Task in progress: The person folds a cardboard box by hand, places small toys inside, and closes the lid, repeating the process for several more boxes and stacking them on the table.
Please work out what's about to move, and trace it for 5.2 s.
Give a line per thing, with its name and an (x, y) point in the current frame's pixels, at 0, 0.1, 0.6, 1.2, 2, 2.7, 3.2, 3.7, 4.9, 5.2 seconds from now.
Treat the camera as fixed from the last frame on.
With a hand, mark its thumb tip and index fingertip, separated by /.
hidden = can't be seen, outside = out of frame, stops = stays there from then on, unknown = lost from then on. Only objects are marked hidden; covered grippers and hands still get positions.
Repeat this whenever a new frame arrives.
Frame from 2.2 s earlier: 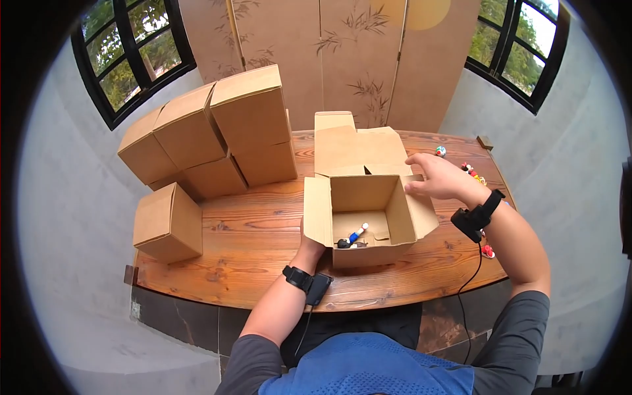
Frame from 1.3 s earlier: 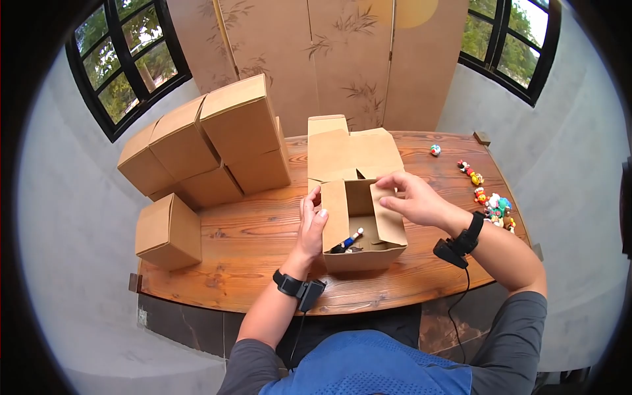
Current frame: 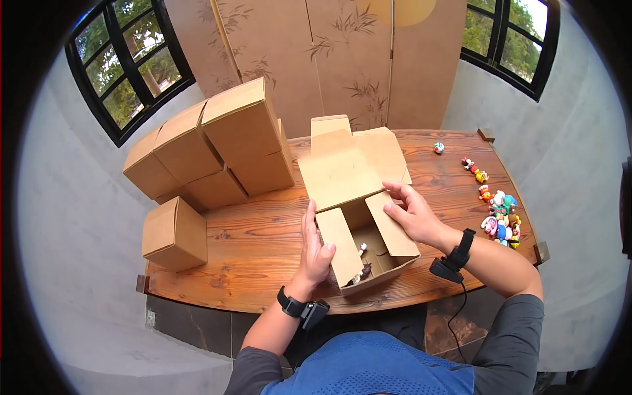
brown cardboard box: (365, 240) (363, 229) (365, 219) (365, 227) (365, 228) (361, 229) (360, 229) (362, 229) (357, 225) (311, 231)
left hand: (332, 242)/(311, 202) (333, 237)/(311, 190) (335, 196)/(332, 183) (348, 246)/(343, 215) (341, 246)/(344, 220) (342, 245)/(342, 219) (343, 245)/(343, 219) (343, 243)/(343, 221) (339, 281)/(320, 251) (310, 284)/(283, 257)
right hand: (385, 207)/(383, 186) (384, 205)/(385, 178) (388, 221)/(376, 182) (395, 241)/(379, 203) (390, 243)/(378, 208) (376, 255)/(355, 211) (365, 260)/(348, 212) (379, 247)/(374, 206) (372, 271)/(377, 242) (332, 291)/(336, 250)

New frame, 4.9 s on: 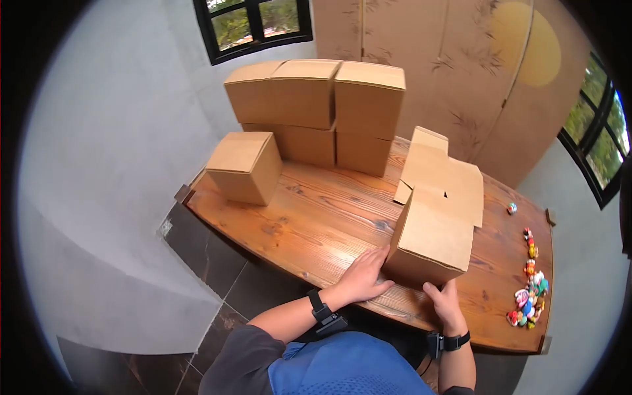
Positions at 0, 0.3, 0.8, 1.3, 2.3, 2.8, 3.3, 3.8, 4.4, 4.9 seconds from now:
brown cardboard box: (431, 240) (395, 225) (240, 138) (225, 133) (227, 128) stops
brown cardboard box: (439, 177) (439, 177) (439, 177) (439, 177) (439, 177) (442, 185) (438, 189) (427, 189) (426, 192) (424, 187)
left hand: (389, 281)/(388, 247) (367, 272)/(354, 236) (215, 179)/(210, 163) (196, 146)/(204, 149) (393, 189)/(384, 175) (401, 210)/(396, 190) (403, 214)/(397, 186) (395, 191)/(393, 190) (392, 188)/(396, 194) (388, 185)/(393, 193)
right hand: (422, 286)/(436, 263) (388, 287)/(405, 253) (255, 220)/(286, 151) (222, 176)/(260, 139) (476, 220)/(486, 217) (475, 218)/(485, 214) (467, 222)/(471, 212) (444, 228)/(459, 211) (444, 241)/(448, 215) (440, 238)/(452, 208)

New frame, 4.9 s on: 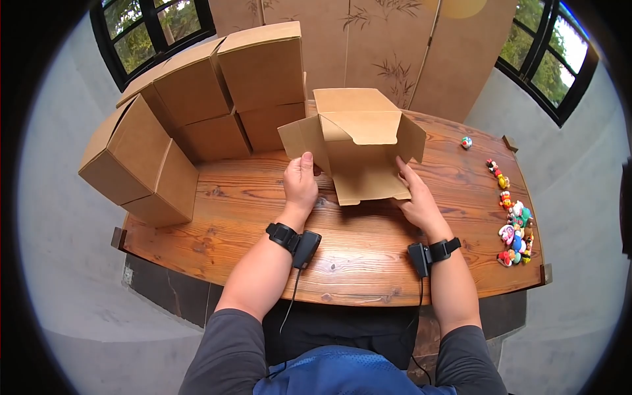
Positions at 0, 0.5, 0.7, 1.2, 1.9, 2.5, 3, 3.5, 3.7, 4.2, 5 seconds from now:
brown cardboard box: (359, 145) (361, 144) (368, 154) (378, 182) (379, 189) (379, 193) (380, 200) (378, 208) stops
left hand: (309, 153)/(320, 161) (303, 152)/(320, 161) (301, 153)/(321, 163) (305, 166)/(320, 165) (348, 195)/(328, 149) (361, 211)/(352, 160) (373, 204)/(347, 133) (385, 193)/(378, 158) (385, 195)/(381, 159) (379, 200)/(380, 159) (376, 193)/(379, 158)
right hand: (393, 196)/(397, 158) (402, 180)/(417, 151) (415, 185)/(428, 155) (434, 199)/(453, 216) (425, 204)/(444, 166) (412, 214)/(411, 193) (409, 152)/(409, 120) (405, 198)/(406, 172) (408, 197)/(410, 176) (402, 206)/(393, 169) (402, 201)/(397, 171)

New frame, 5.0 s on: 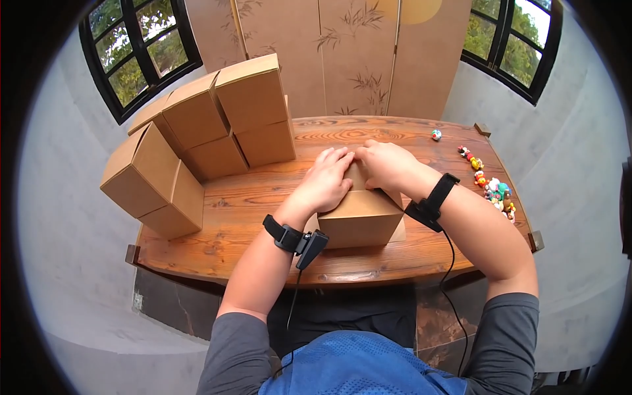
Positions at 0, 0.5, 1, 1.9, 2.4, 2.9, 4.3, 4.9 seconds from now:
brown cardboard box: (359, 199) (360, 199) (360, 197) (371, 180) (370, 177) (364, 176) hidden hidden
small red and orange toy figures: (481, 179) (481, 179) (481, 179) (481, 179) (481, 179) (481, 179) (476, 176) (458, 181)
left hand: (350, 182)/(349, 155) (350, 173)/(347, 153) (325, 161)/(318, 174) (345, 189)/(327, 163) (321, 175)/(307, 151) unknown
right hand: (371, 185)/(364, 162) (378, 173)/(376, 156) (381, 160)/(389, 157) (402, 152)/(404, 159) (404, 174)/(427, 142) (401, 175)/(395, 171) (474, 179)/(481, 179) (457, 186)/(462, 179)

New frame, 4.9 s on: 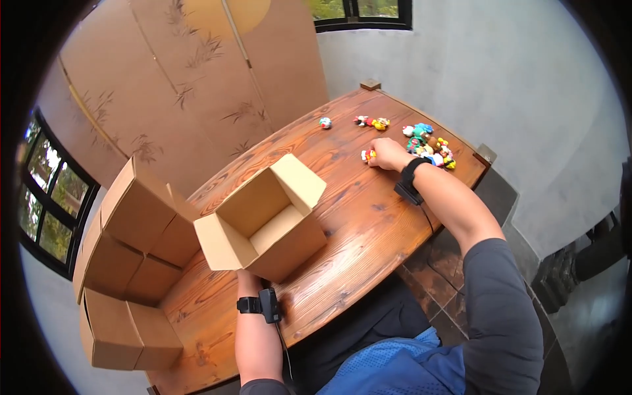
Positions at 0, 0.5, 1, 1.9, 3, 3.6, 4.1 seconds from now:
brown cardboard box: hidden hidden (272, 226) (266, 230) (262, 242) (268, 239) (259, 242)
small red and orange toy figures: (369, 156) (256, 190) (273, 244) (273, 244) hidden hidden hidden
right hand: (371, 162)/(373, 150) (266, 202)/(263, 183) (270, 228)/(263, 213) (265, 194)/(264, 174) (308, 258)/(262, 212) (296, 249)/(263, 221) (295, 255)/(266, 228)

